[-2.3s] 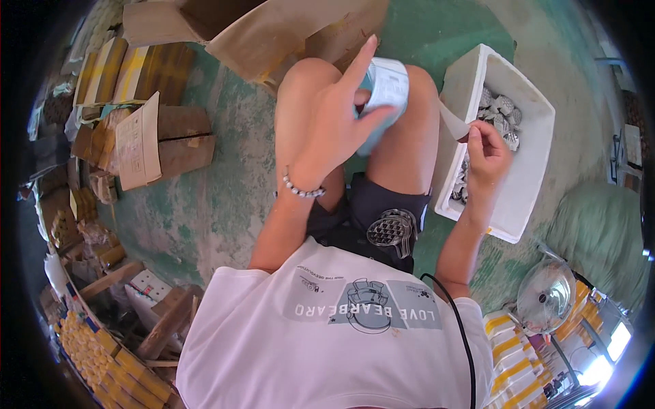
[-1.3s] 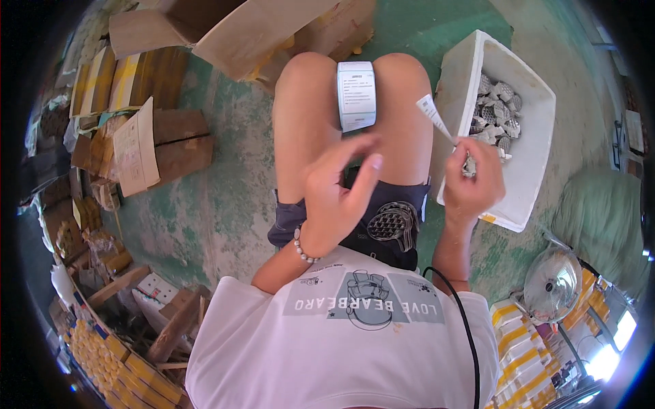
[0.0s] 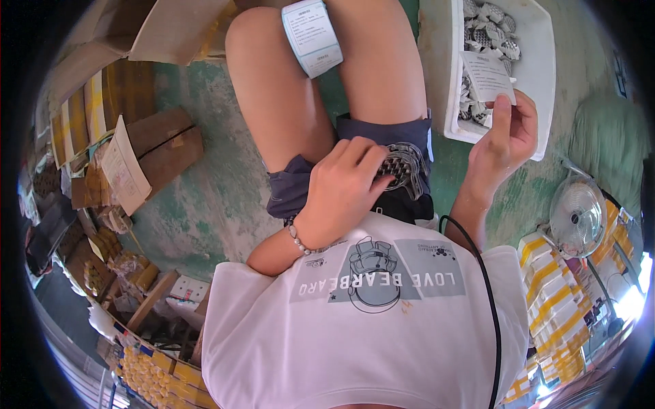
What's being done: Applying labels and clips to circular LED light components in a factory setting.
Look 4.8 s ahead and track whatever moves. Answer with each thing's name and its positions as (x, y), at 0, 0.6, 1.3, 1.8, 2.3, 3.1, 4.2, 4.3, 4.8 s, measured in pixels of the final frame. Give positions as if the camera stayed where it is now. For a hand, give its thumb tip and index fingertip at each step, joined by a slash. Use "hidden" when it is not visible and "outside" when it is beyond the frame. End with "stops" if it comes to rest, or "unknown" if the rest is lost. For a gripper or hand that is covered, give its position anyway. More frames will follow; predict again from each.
white printed label: (488, 77) (481, 82) (478, 85) (479, 92) (435, 85) (418, 78) (401, 125) (399, 126) (402, 146)
round metal LED component with wire clip: (391, 170) (386, 175) (383, 179) (371, 125) (378, 100) (384, 110) (374, 107) (377, 113) (359, 142)
left hand: (384, 173)/(384, 157) (377, 174)/(370, 166) (364, 181)/(363, 171) (346, 140)/(355, 127) (365, 119)/(381, 87) (371, 129)/(387, 92) (379, 119)/(377, 86) (383, 117)/(371, 73) (375, 137)/(382, 107)
right hand: (496, 96)/(504, 94) (493, 101)/(499, 93) (489, 103)/(493, 100) (491, 106)/(497, 99) (441, 89)/(462, 85) (422, 81)/(447, 78) (408, 126)/(439, 126) (406, 128)/(436, 131) (414, 140)/(439, 148)

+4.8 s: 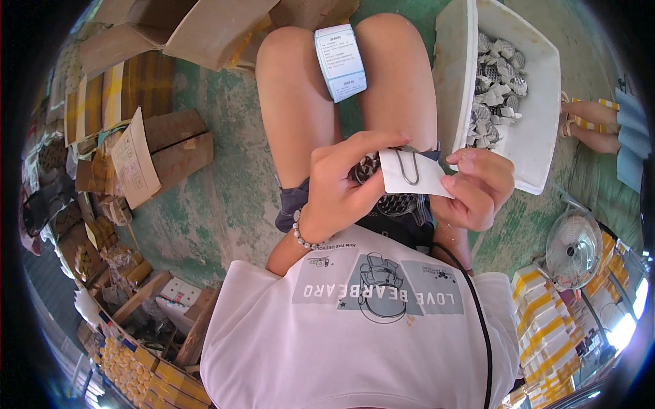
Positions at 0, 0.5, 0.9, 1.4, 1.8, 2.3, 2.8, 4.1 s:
white printed label: (413, 174) (419, 190) (422, 201) (454, 199) (443, 176) (430, 179) (431, 189) (417, 190)
round metal LED component with wire clip: (377, 167) (391, 173) (398, 179) (415, 180) (406, 156) (406, 160) (413, 163) (403, 164)
left hand: (390, 163)/(399, 137) (372, 167)/(395, 155) (381, 175)/(400, 163) (407, 180)/(415, 157) (394, 159)/(395, 128) (398, 167)/(402, 142) (387, 165)/(404, 152) (384, 167)/(390, 149)
right hand: (424, 169)/(448, 177) (432, 184)/(448, 186) (431, 181)/(443, 188) (447, 210)/(485, 196) (440, 173)/(477, 174) (426, 178)/(468, 176) (421, 191)/(471, 181) (429, 179)/(448, 181)

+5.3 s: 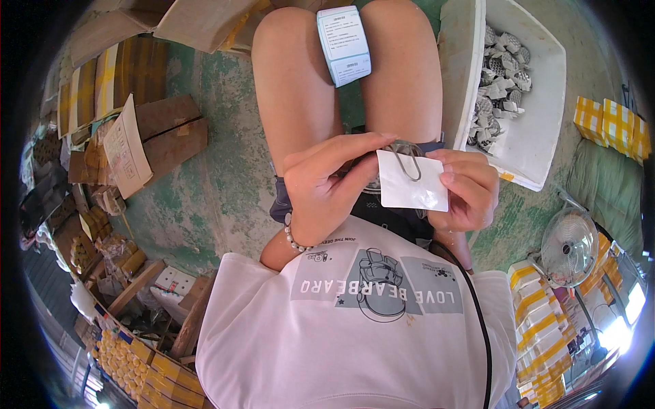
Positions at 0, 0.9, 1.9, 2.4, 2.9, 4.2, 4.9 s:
white printed label: (412, 181) (425, 183) (419, 173) (433, 170) (436, 178) (429, 174) (430, 171)
round metal LED component with wire clip: (395, 152) (397, 159) (395, 151) (400, 152) (407, 165) (393, 193) (395, 193)
left hand: (373, 155)/(382, 135) (378, 161)/(386, 148) (380, 160)/(390, 144) (383, 160)/(386, 144) (388, 169)/(398, 153) (392, 164)/(393, 155) (393, 161)/(392, 150)
right hand: (440, 166)/(446, 172) (440, 169)/(457, 160) (434, 187)/(440, 193) (409, 182)/(438, 176) (410, 172)/(440, 153) (405, 173)/(416, 148) (408, 161)/(413, 149)

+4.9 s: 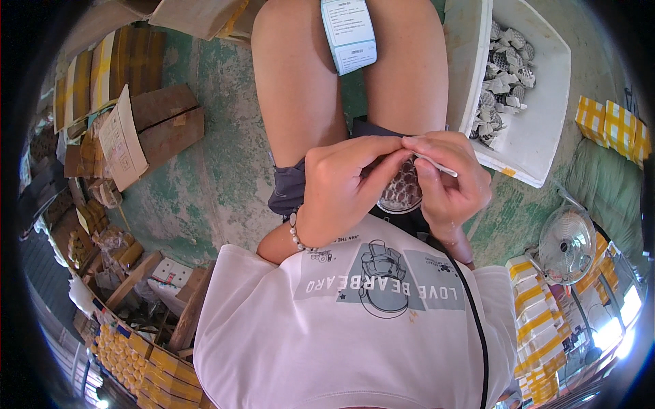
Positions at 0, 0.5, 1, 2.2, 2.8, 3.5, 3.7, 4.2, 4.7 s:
white printed label: (436, 165) (425, 126) (438, 116) (415, 135) (421, 134) (397, 135) (389, 143) (432, 118) (521, 140)
round metal LED component with wire clip: (399, 186) (409, 174) (413, 145) (380, 131) (378, 149) (377, 170) (378, 181) (406, 145) (509, 128)
left hand: (398, 154)/(397, 142) (410, 152)/(413, 132) (425, 172)/(412, 131) (384, 141)/(391, 100) (368, 148)/(377, 132) (368, 156)/(373, 139) (375, 148)/(373, 148) (357, 129)/(365, 133) (324, 115)/(335, 112)
right hand: (413, 154)/(419, 141) (436, 121)/(422, 113) (430, 114)/(430, 101) (404, 130)/(402, 120) (411, 130)/(410, 118) (395, 133)/(395, 131) (395, 135)/(390, 136) (442, 116)/(440, 113) (518, 136)/(521, 137)

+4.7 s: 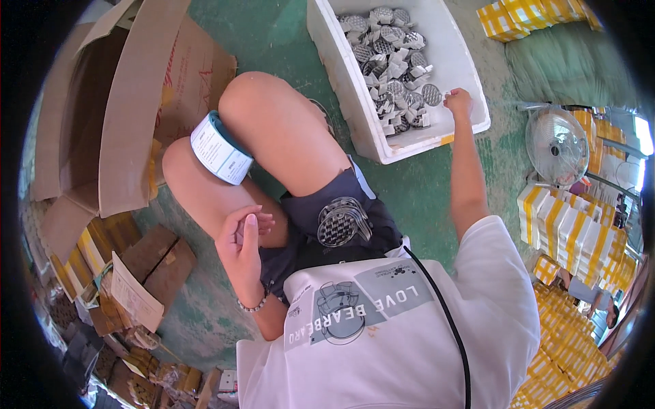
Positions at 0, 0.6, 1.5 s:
white printed label: (447, 97) (405, 92) (412, 88)
round metal LED component with wire clip: (431, 95) (388, 92) (395, 90)
left hand: (250, 217)/(257, 208) (270, 216)/(273, 210) (269, 216)/(275, 211)
right hand: (443, 95)/(446, 94) (404, 93)/(407, 93) (411, 87)/(414, 85)

